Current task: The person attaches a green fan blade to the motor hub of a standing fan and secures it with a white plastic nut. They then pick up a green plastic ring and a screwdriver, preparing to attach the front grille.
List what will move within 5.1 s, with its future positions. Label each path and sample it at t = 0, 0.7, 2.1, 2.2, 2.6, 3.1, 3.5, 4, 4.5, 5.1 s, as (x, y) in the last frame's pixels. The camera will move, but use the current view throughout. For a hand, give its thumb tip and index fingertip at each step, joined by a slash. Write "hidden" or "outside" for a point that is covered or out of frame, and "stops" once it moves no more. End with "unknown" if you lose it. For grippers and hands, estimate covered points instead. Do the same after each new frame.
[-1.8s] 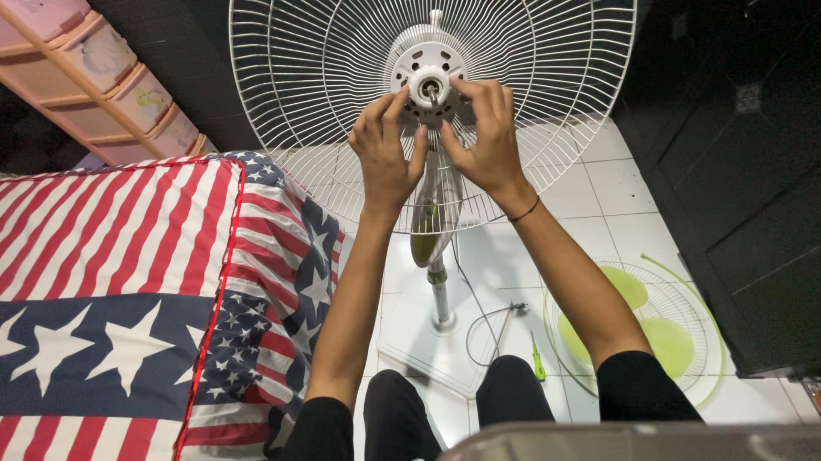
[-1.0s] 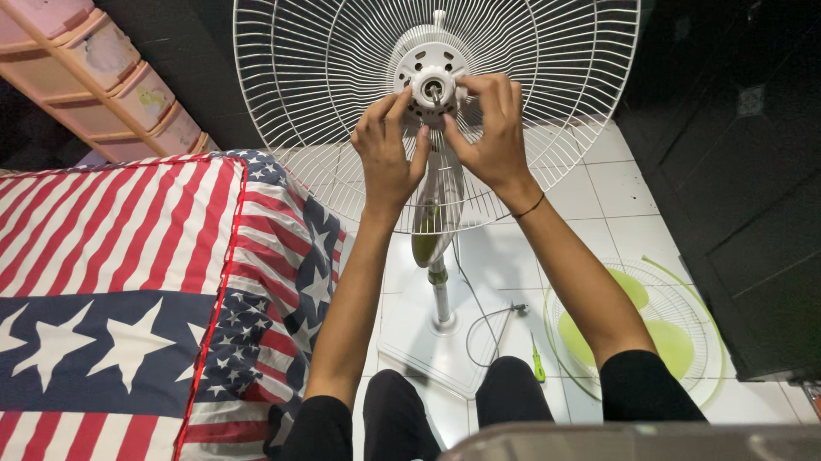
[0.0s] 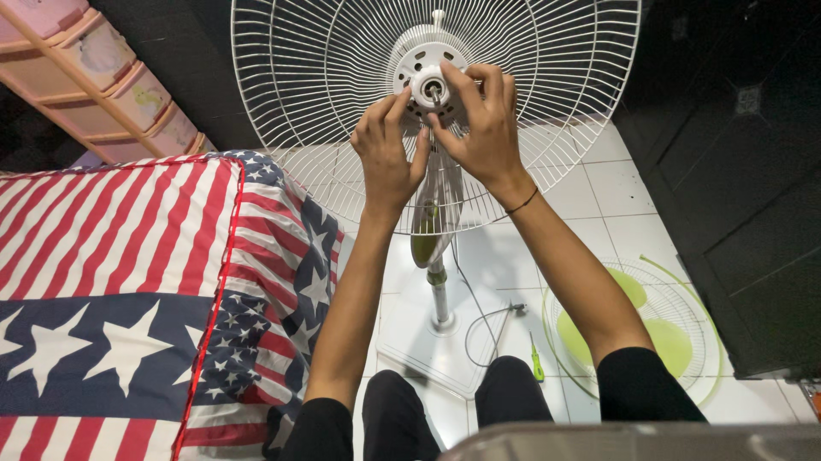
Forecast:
right hand: (432, 119)/(450, 68) (440, 118)/(458, 82) (440, 127)/(452, 73) (445, 125)/(458, 83) (438, 126)/(451, 67) (437, 122)/(457, 64) (417, 110)/(446, 71) (430, 112)/(443, 65) stops

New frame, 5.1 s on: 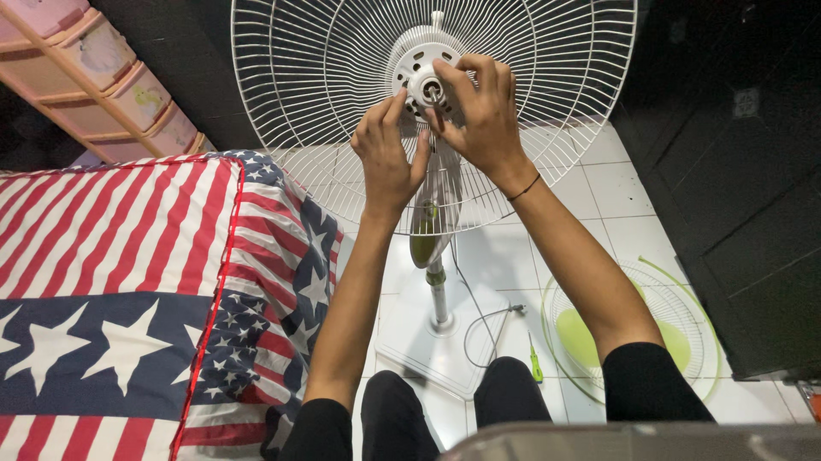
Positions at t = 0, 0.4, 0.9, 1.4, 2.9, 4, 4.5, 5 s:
left hand: (426, 136)/(399, 94) (427, 134)/(398, 92) (427, 131)/(398, 90) (427, 132)/(398, 89) (427, 127)/(395, 87) (424, 126)/(387, 86) stops

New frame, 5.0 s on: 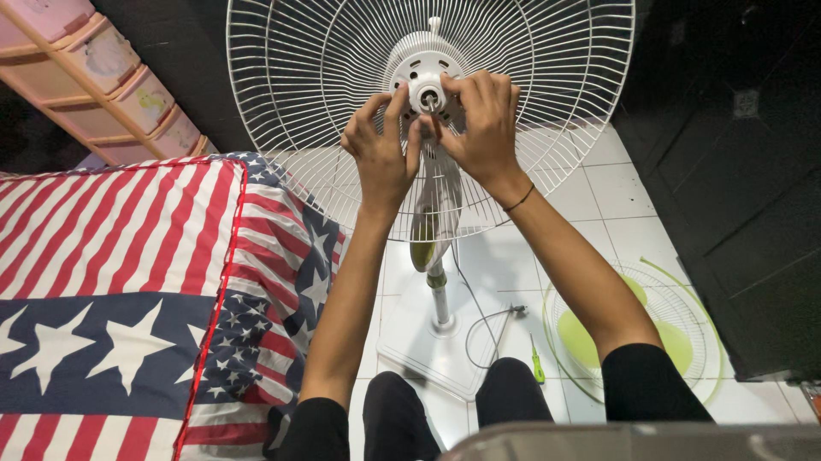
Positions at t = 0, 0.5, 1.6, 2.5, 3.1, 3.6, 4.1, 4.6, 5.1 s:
left hand: (419, 124)/(400, 89) (428, 121)/(407, 87) (424, 116)/(416, 81) (429, 121)/(409, 83) (424, 120)/(410, 86) (408, 120)/(415, 81) (422, 119)/(389, 80) (413, 132)/(363, 92) (421, 134)/(369, 92)
right hand: (421, 118)/(446, 82) (452, 113)/(444, 80) (441, 117)/(444, 79) (437, 113)/(428, 69) (435, 116)/(434, 76) (435, 117)/(442, 76) (433, 114)/(439, 76) (436, 114)/(434, 63) (441, 110)/(439, 66)

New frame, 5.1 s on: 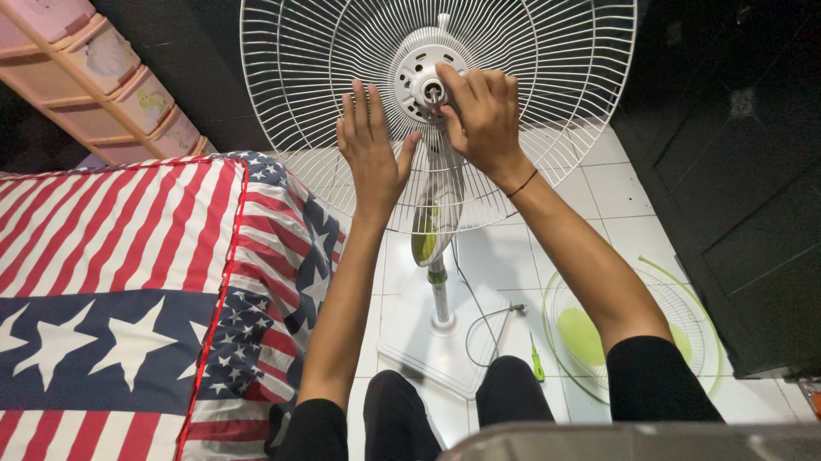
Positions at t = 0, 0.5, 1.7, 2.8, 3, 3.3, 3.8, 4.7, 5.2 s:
white plastic ring nut: (432, 88) (429, 88) hidden (431, 69) stops
green fan blade: (616, 330) (616, 330) (616, 330) (616, 330) (616, 330) (779, 218) (751, 217) (774, 267) (743, 373)
left hand: (422, 133)/(371, 91) (422, 136)/(371, 92) (451, 268)/(451, 253) (570, 323)/(565, 318) (586, 328)/(581, 322) (589, 321)/(585, 317) (579, 317)/(576, 312) (573, 312)/(569, 294) (555, 324)/(548, 290)
right hand: (442, 109)/(441, 65) (436, 109)/(444, 66) (602, 266)/(613, 248) (641, 329)/(642, 325) (642, 312)/(646, 312) (635, 299)/(640, 309) (625, 297)/(627, 304) (675, 360)/(668, 354) (669, 373)/(663, 357)

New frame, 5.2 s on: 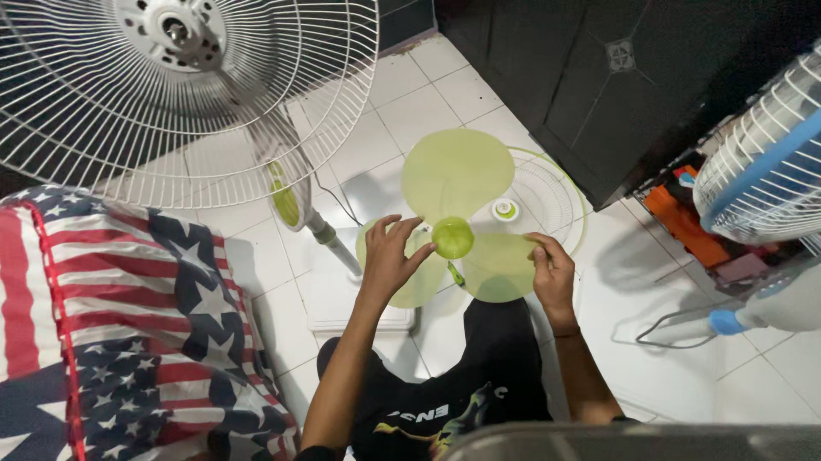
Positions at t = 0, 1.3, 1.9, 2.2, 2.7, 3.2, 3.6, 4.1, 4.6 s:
green fan blade: (452, 237) (246, 114) (204, 52) (207, 50) (195, 47) (191, 45) (180, 41) (171, 39) (162, 37)
left hand: (434, 247)/(418, 220) (193, 152)/(169, 137) (158, 82)/(138, 71) (164, 80)/(142, 70) (166, 75)/(141, 62) (126, 86)/(45, 66) (133, 190)/(43, 233) (270, 177)/(253, 174) (275, 179)/(253, 165)
right hand: (535, 246)/(527, 235) (291, 160)/(278, 105) (260, 127)/(237, 58) (254, 123)/(229, 56) (231, 94)/(195, 37) (212, 91)/(174, 19) (207, 92)/(166, 12) (194, 89)/(162, 0) (185, 83)/outside

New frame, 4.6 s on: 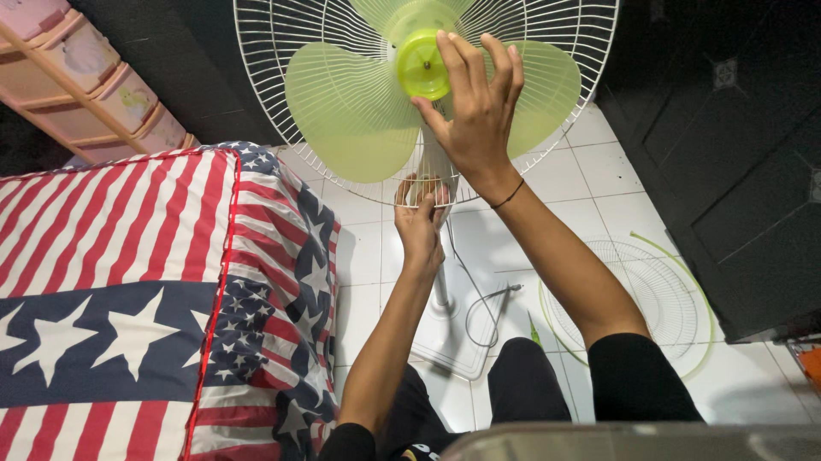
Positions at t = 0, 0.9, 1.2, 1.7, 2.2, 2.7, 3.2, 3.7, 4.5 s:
small white blade cap: (616, 288) (616, 288) (616, 288) (616, 288) (616, 288) (616, 288) (616, 288) (619, 277) (625, 270)
left hand: (430, 194)/(415, 176) (428, 215)/(408, 206) (449, 235)/(456, 234) (498, 263)/(504, 271) (549, 284)/(548, 295) (586, 302)/(582, 288) (586, 282)/(587, 272) (593, 276)/(603, 259) (592, 269)/(590, 258)
right hand: (415, 101)/(444, 36) (454, 142)/(494, 84) (555, 183)/(562, 182) (644, 267)/(645, 276) (643, 298)/(658, 288) (644, 309)/(663, 291) (627, 287)/(637, 274) (612, 271)/(612, 258) (623, 259)/(616, 257)

